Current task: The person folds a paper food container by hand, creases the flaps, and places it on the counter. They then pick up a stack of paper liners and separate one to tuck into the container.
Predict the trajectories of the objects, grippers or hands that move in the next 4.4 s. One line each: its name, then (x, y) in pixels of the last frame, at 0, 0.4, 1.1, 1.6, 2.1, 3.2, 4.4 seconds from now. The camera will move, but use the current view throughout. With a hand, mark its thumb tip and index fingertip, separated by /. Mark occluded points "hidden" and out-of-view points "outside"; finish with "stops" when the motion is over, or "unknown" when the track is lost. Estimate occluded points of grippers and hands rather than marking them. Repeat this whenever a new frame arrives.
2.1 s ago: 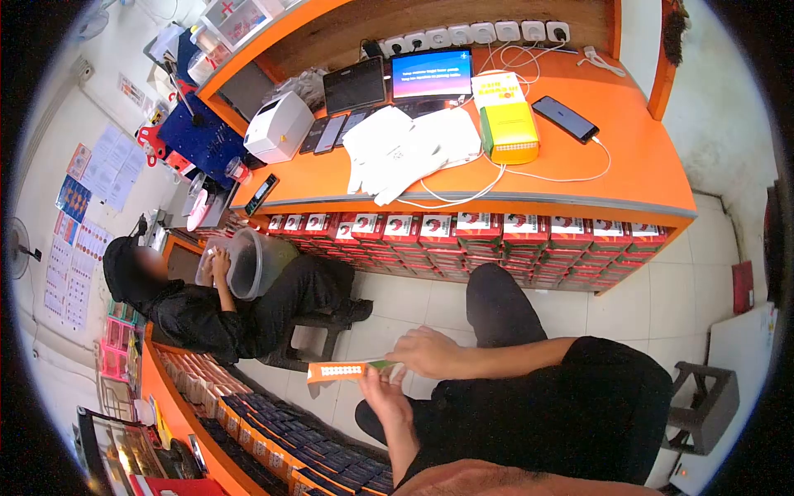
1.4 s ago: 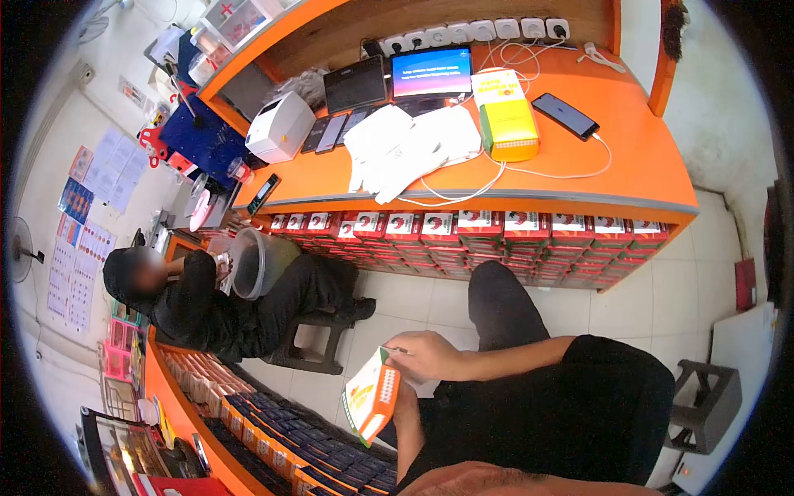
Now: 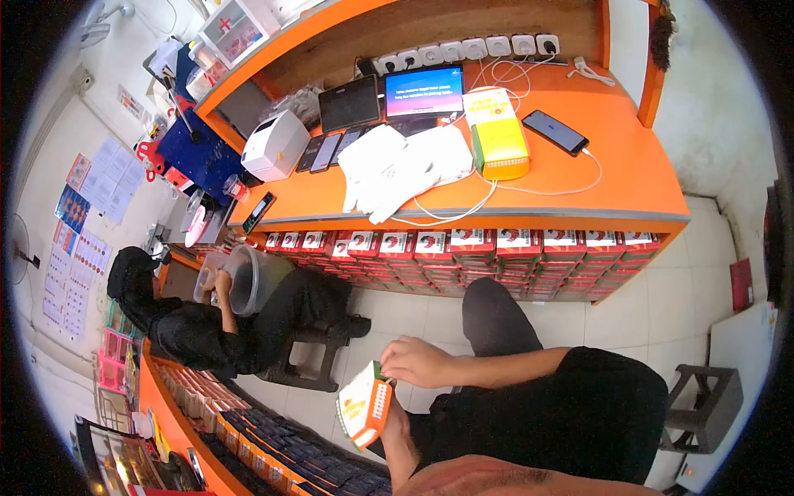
yellow, orange and green paper food container: (366, 405) (367, 406) (362, 398) (356, 358) (354, 395) (354, 410) (353, 409)
left hand: (369, 386)/(365, 375) (368, 393)/(354, 380) (371, 381)/(368, 374) (406, 379)/(389, 369) (384, 380)/(384, 380) (388, 389)/(380, 386) (387, 390)/(383, 387)
right hand: (390, 376)/(387, 373) (394, 378)/(394, 374) (400, 381)/(392, 368) (393, 349)/(392, 352) (393, 378)/(390, 372) (388, 383)/(388, 381) (393, 389)/(391, 384)

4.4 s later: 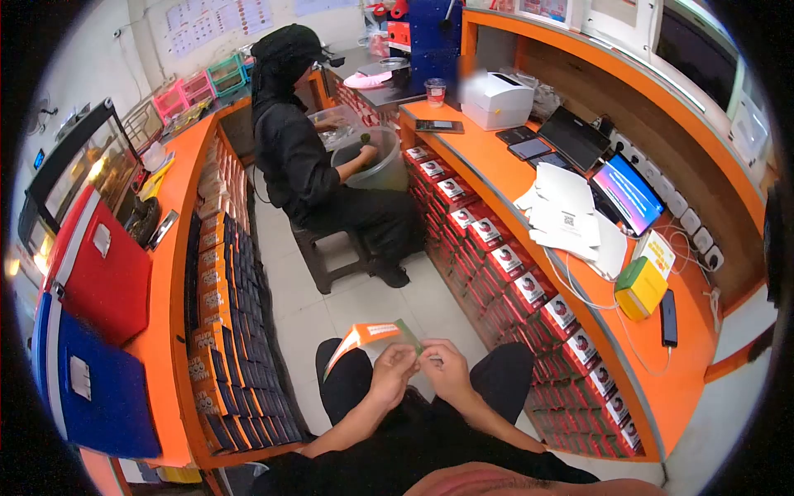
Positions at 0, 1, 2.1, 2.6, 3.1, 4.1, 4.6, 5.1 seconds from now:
yellow, orange and green paper food container: (371, 340) (392, 393) (272, 389) (383, 361) (391, 368) (373, 357) (388, 357) (385, 366)
left hand: (412, 354)/(410, 348) (354, 388)/(359, 383) (306, 391)/(303, 380) (398, 365)/(393, 364) (394, 358)/(393, 356) (384, 365)/(385, 355) (391, 368)/(387, 360) (380, 365)/(375, 361)
right hand: (421, 359)/(423, 354) (416, 365)/(409, 362) (312, 386)/(302, 373) (411, 363)/(411, 361) (411, 362)/(411, 361) (398, 371)/(397, 365) (398, 373)/(401, 361) (409, 372)/(410, 360)

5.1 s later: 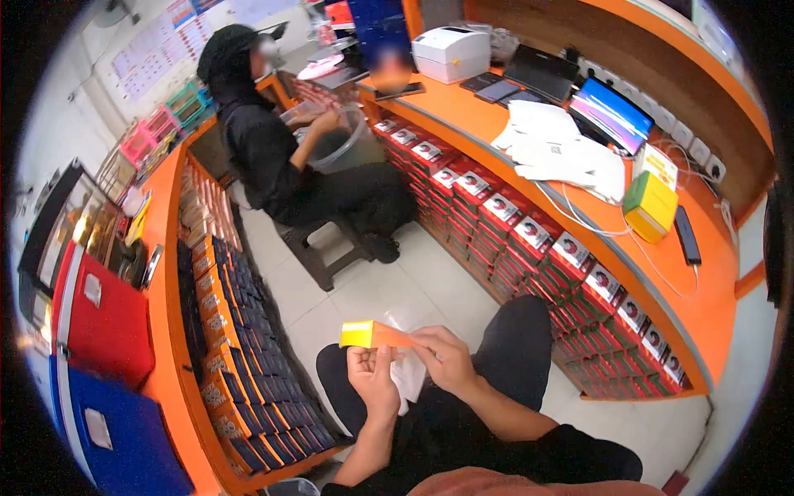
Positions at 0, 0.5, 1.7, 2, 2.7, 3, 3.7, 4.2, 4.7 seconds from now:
yellow, orange and green paper food container: (387, 347) (413, 346) (430, 336) (427, 337) (454, 318) (476, 311) (523, 311) (535, 325) (507, 314)
left hand: (382, 347)/(375, 344) (440, 357)/(442, 340) (451, 356)/(446, 348) (452, 357)/(447, 349) (463, 329)/(463, 328) (489, 321)/(486, 318) (533, 333)/(532, 336) (541, 352)/(542, 351) (518, 335)/(518, 327)
right hand: (416, 349)/(414, 335) (447, 335)/(445, 316) (462, 339)/(460, 338) (461, 339)/(457, 341) (475, 325)/(476, 321) (503, 312)/(501, 309) (544, 335)/(541, 335) (559, 353)/(558, 350) (528, 339)/(525, 337)

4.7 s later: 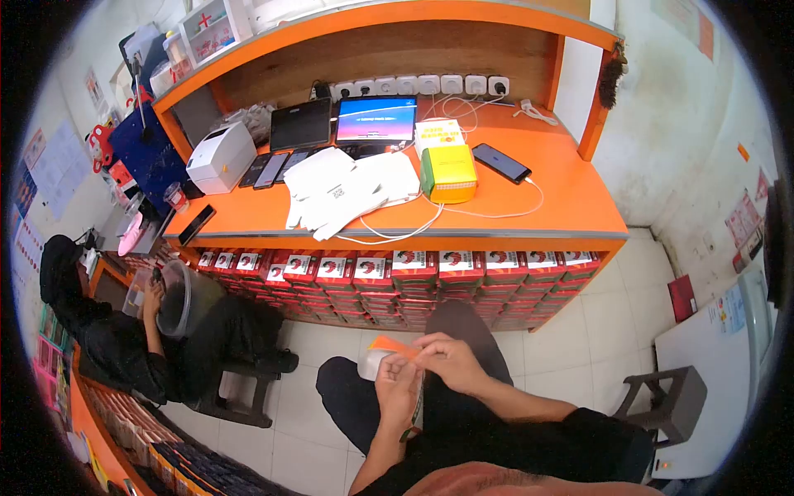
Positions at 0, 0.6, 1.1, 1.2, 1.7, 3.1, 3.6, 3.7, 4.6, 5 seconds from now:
yellow, orange and green paper food container: (388, 356) (391, 351) (397, 344) (399, 343) (361, 350) (399, 327) (385, 340) (379, 348) (362, 349) (357, 346)
left hand: (412, 362)/(407, 356) (410, 358)/(405, 353) (417, 352)/(412, 346) (418, 353)/(413, 342) (379, 343)/(370, 335) (431, 376)/(423, 356) (407, 354)/(407, 353) (404, 354)/(404, 355) stops
right hand: (419, 360)/(418, 359) (423, 358)/(422, 354) (428, 353)/(428, 348) (425, 353)/(424, 344) (412, 389)/(408, 361) (427, 347)/(424, 345) (427, 346)/(424, 342) (427, 347)/(424, 344) (419, 353)/(417, 348) (416, 355)/(413, 353)

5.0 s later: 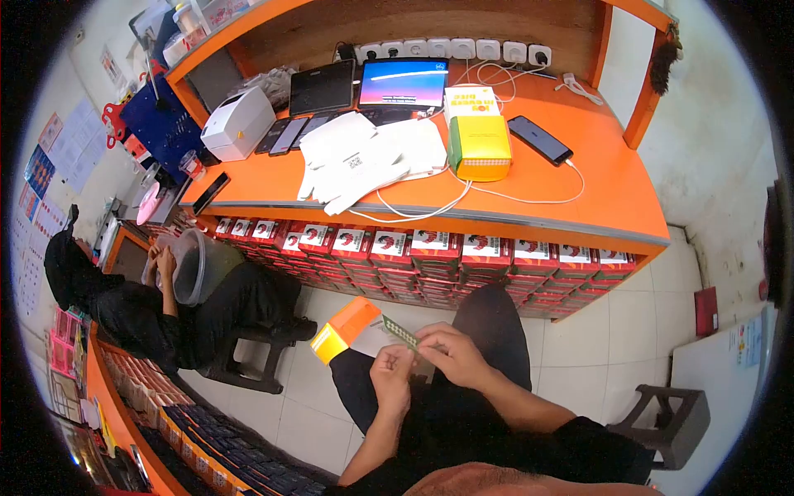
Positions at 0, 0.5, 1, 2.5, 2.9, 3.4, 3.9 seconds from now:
yellow, orange and green paper food container: (362, 334) (364, 339) (406, 333) (426, 388) (434, 394) (442, 392) (448, 385)
left hand: (409, 350)/(408, 349) (409, 354)/(409, 346) (419, 359)/(421, 350) (408, 340)/(422, 334) (411, 344)/(417, 338) (412, 346)/(426, 349) (434, 368)/(440, 370)
right hand: (424, 351)/(421, 347) (421, 352)/(424, 347) (444, 335)/(451, 317) (444, 328)/(440, 340) (433, 338)/(437, 352) (436, 338)/(431, 354) (446, 331)/(445, 342)

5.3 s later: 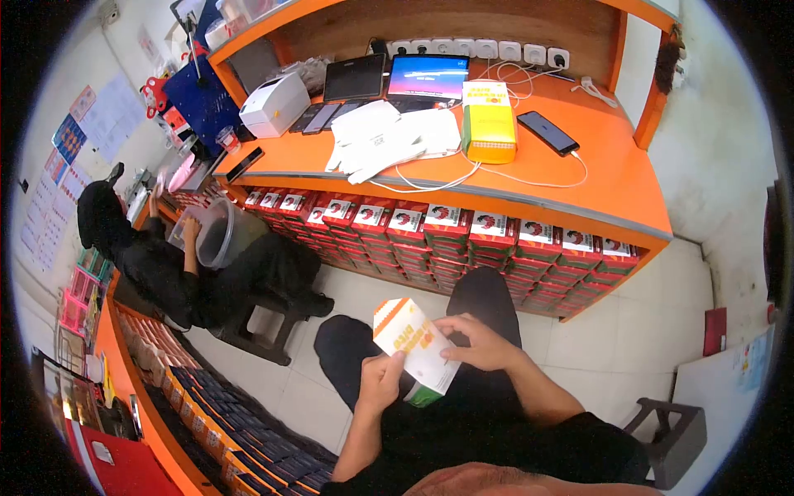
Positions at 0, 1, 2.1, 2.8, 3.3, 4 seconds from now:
yellow, orange and green paper food container: (416, 350) (417, 298) (490, 118) (487, 126) (489, 132) (488, 120)
left hand: (401, 353)/(403, 368) (409, 312)/(400, 297) (480, 106)/(468, 106) (477, 111)/(465, 116) (487, 114)/(485, 122) (392, 164)/(388, 148)
right hand: (445, 358)/(434, 324) (435, 310)/(453, 285) (503, 106)/(508, 107) (494, 114)/(506, 121) (498, 118)/(498, 123) (535, 99)/(525, 111)

